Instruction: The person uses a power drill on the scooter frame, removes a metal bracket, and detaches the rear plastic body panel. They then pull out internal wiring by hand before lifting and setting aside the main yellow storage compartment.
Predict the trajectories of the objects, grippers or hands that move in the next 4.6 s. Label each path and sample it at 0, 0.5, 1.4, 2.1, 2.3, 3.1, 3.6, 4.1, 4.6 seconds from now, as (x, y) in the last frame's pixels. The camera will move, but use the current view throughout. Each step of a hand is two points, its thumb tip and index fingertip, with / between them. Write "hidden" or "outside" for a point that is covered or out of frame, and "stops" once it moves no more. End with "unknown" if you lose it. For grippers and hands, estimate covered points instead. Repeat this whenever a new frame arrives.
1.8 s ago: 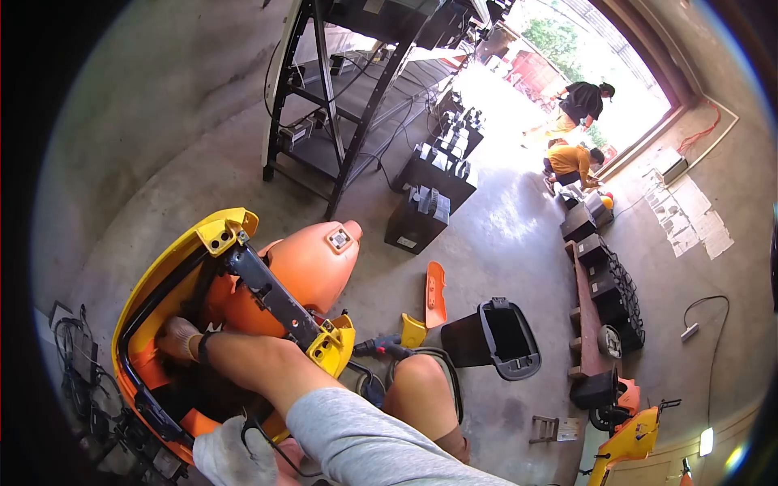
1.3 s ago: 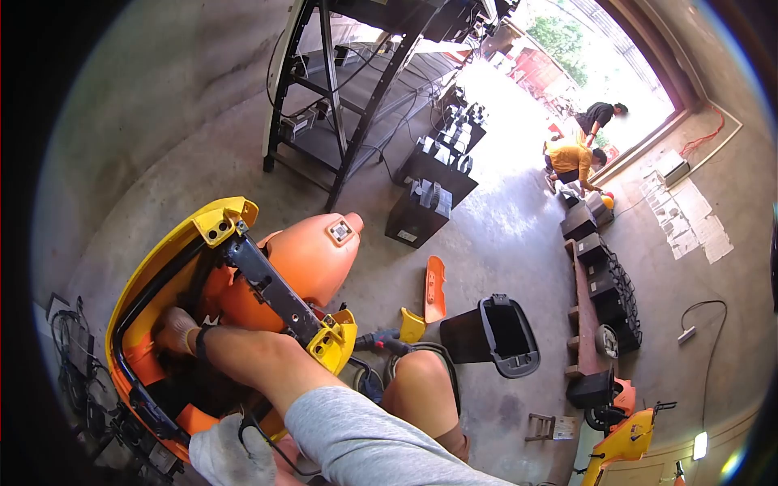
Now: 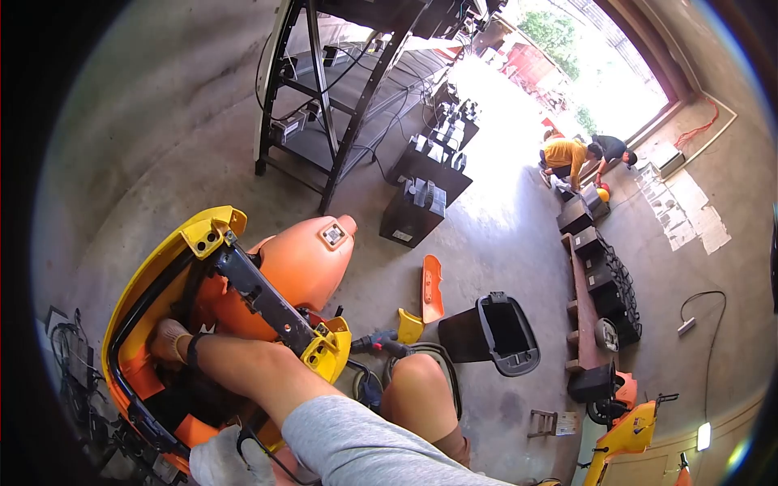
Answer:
left hand: (248, 436)/(237, 429) (246, 435)/(237, 430) (247, 435)/(235, 430) (247, 435)/(236, 430) (245, 436)/(235, 431) (246, 434)/(236, 433) (244, 434)/(235, 430) (237, 436)/(229, 436) (231, 429)/(222, 431)
right hand: (164, 356)/(164, 353) (161, 358)/(162, 352) (156, 352)/(160, 344) (157, 358)/(159, 352) (153, 354)/(154, 345) (156, 348)/(159, 347) (155, 355)/(163, 349) (164, 370)/(165, 360) (146, 374)/(155, 373)

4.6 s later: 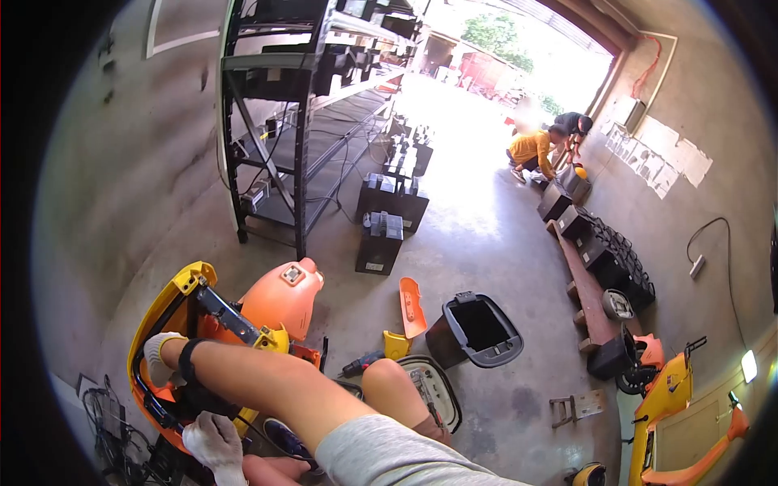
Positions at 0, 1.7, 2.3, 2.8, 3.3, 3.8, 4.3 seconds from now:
yellow and orange scooter body shell: (197, 358) hidden hidden (237, 320) (220, 357) (212, 360) (207, 366)

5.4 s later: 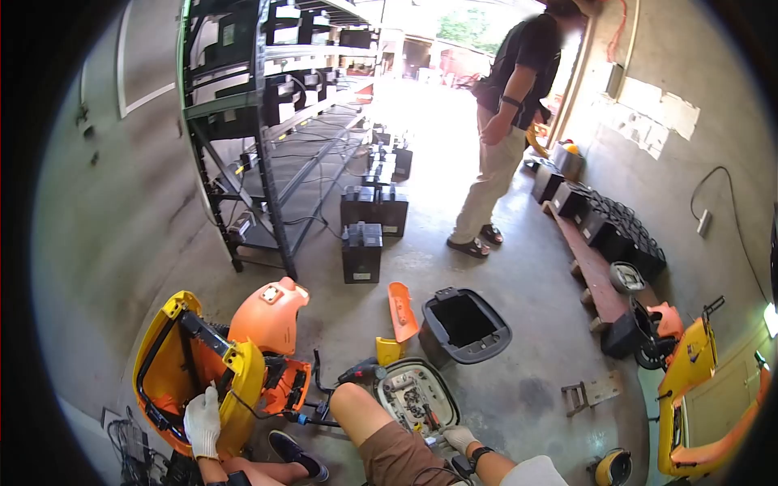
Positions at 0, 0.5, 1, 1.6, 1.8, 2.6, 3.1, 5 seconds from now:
left hand: (208, 388)/(210, 408) (206, 387)/(208, 408) (205, 388)/(207, 408) (206, 387)/(207, 409) (206, 387)/(207, 409) (215, 402)/(211, 399) (230, 412)/(226, 410) unknown
right hand: (443, 435)/(437, 433) (441, 436)/(434, 435) (432, 417)/(427, 420) (447, 428)/(444, 440) (445, 429)/(440, 441) (406, 376)/(404, 382) (268, 372)/(263, 363) unknown

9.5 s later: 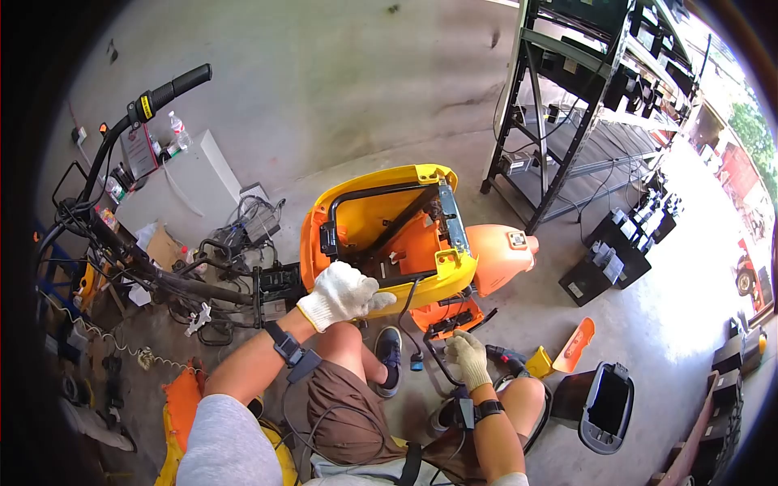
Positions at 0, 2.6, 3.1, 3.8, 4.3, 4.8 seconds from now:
yellow and orange scooter body shell: (387, 243) hidden (381, 245) (407, 237) (398, 236) (396, 241)

